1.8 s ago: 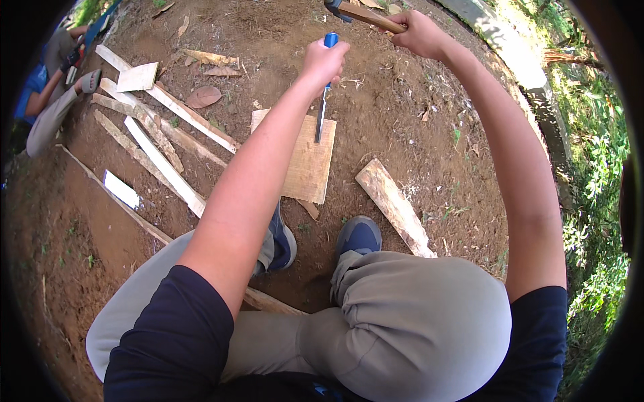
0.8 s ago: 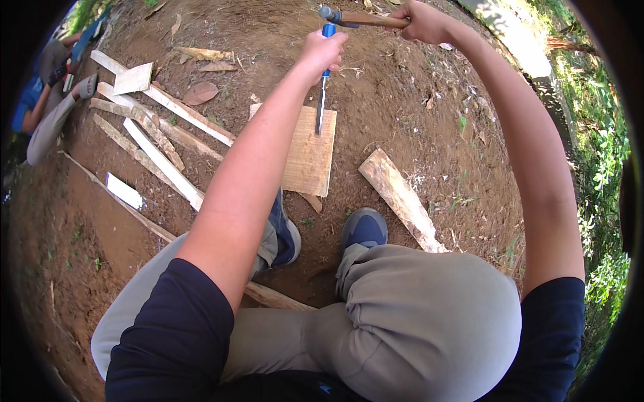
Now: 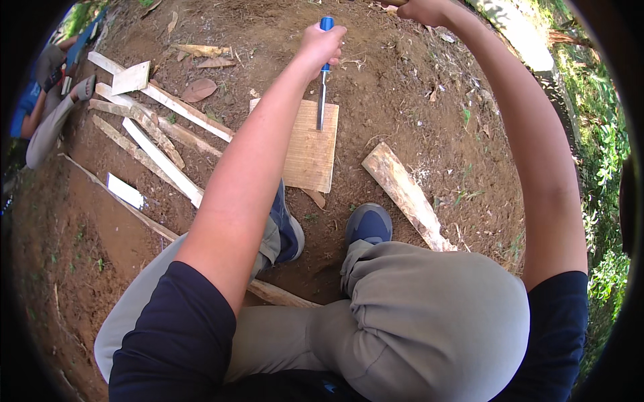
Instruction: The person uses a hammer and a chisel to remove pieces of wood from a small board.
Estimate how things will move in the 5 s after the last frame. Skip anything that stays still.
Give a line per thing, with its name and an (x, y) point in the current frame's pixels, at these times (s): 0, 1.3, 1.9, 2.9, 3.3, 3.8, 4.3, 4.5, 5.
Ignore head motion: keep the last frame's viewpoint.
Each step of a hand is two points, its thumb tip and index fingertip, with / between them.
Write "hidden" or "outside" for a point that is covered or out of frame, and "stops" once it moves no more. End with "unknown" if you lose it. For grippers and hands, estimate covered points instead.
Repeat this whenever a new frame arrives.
wooden-handled claw hammer: (392, 2) (383, 8) hidden (395, 10) hidden hidden hidden (403, 17) (414, 18)
left hand: (348, 30)/(336, 33) (344, 35)/(334, 37) (348, 36)/(339, 39) (351, 40)/(340, 41) (352, 42)/(342, 44) (352, 43)/(342, 45) (353, 44)/(340, 47) (356, 45)/(344, 47) (356, 48)/(345, 50)
right hand: (400, 16)/(390, 11) (402, 17)/(386, 11) (401, 16)/(387, 10) (405, 25)/(392, 19) (405, 22)/(389, 12) (403, 22)/(390, 13) (411, 32)/(391, 24) (407, 23)/(393, 12) (420, 27)/(406, 15)

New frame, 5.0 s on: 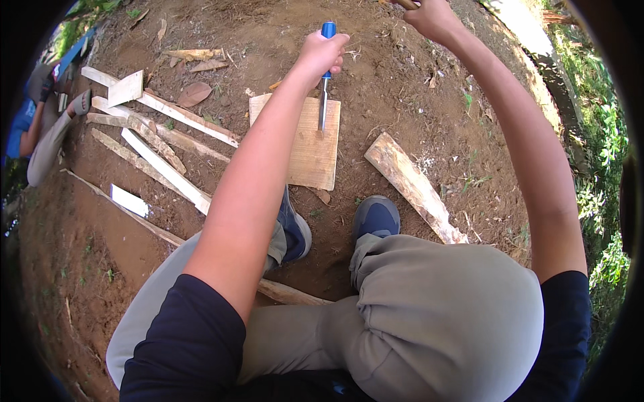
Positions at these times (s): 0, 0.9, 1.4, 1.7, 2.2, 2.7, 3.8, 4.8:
blue-handled chisel: (326, 75) (324, 79) (323, 79) (324, 80) (320, 82) (322, 82) (317, 84) (281, 40)
wooden-handled claw hammer: (406, 4) (375, 19) (375, 15) (397, 15) (379, 18) (376, 17) (418, 71) (406, 86)
left hand: (349, 38)/(339, 41) (347, 39)/(335, 44) (347, 42)/(335, 46) (350, 42)/(337, 45) (345, 46)/(332, 50) (347, 45)/(335, 48) (337, 42)/(327, 47) outside
right hand: (413, 12)/(398, 1) (410, 26)/(390, 18) (405, 29)/(384, 20) (409, 28)/(396, 17) (414, 32)/(398, 26) (401, 36)/(386, 30) (413, 93)/(411, 71) (393, 101)/(394, 91)

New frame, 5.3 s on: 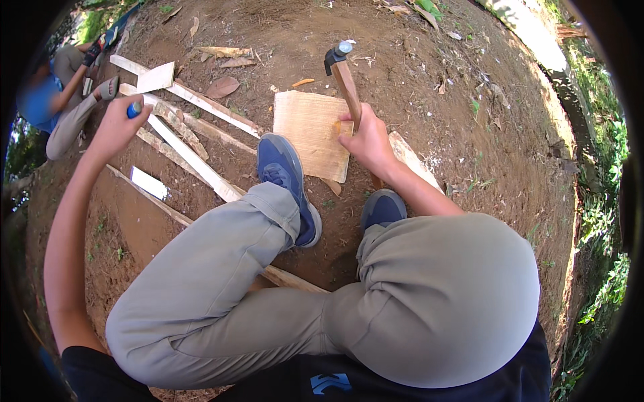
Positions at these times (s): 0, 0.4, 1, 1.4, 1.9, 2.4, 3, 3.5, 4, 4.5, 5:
blue-handled chisel: (135, 110) (204, 164) (207, 155) (199, 142) (198, 146) (195, 129) (220, 99) (281, 121) (299, 121) (315, 95) (303, 124)
wooden-handled claw hammer: (352, 98) (335, 105) (324, 125) (352, 105) (346, 114) (350, 118) (369, 103) (369, 100) (399, 97) (426, 96) (416, 112)
left hand: (149, 106)/(132, 114) (218, 155)/(205, 166) (225, 150)/(211, 161) (220, 137)/(206, 147) (219, 141)/(206, 152) (213, 126)/(203, 126) (213, 78)/(210, 66) (287, 120)/(285, 100) (307, 117)/(294, 105) (327, 72)/(317, 69) (312, 87)/(308, 107)
right hand: (345, 133)/(352, 116) (341, 135)/(346, 122) (339, 143)/(342, 132) (350, 137)/(356, 122) (346, 143)/(348, 126) (349, 145)/(355, 133) (340, 136)/(366, 119) (347, 125)/(370, 112) (372, 112)/(390, 102) (401, 111)/(417, 102) (389, 124)/(405, 114)

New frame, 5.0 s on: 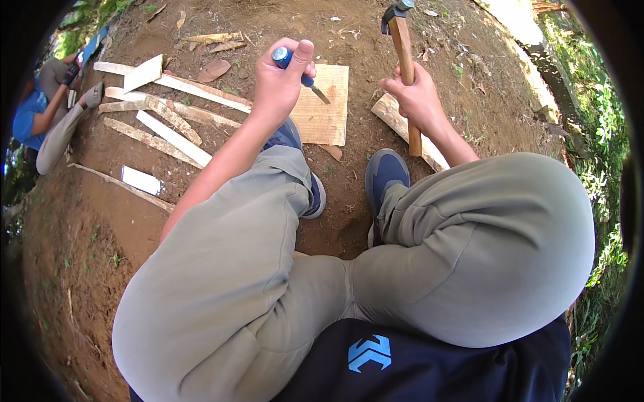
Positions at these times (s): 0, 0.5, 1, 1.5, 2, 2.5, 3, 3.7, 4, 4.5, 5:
wooden-handled claw hammer: (406, 68) (414, 75) (411, 75) (412, 74) (412, 75) (357, 20) (351, 18) (350, 45) (352, 50) (351, 41) (334, 53)
left hand: (312, 42)/(308, 63) (319, 47)/(310, 69) (328, 56)/(319, 77) (327, 56)/(318, 77) (327, 55)/(319, 76) (333, 57)/(322, 79) (343, 60)/(330, 79) (342, 62)/(331, 83) (339, 67)/(329, 86) (341, 67)/(330, 84) (334, 68)/(327, 85)
right hand: (383, 80)/(396, 73) (389, 90)/(404, 84) (387, 90)/(401, 83) (387, 89)/(401, 81) (388, 88)/(400, 81) (402, 54)/(385, 3) (390, 49)/(381, 9) (385, 69)/(376, 30) (386, 73)/(377, 39) (382, 80)/(373, 42) (374, 80)/(360, 43)

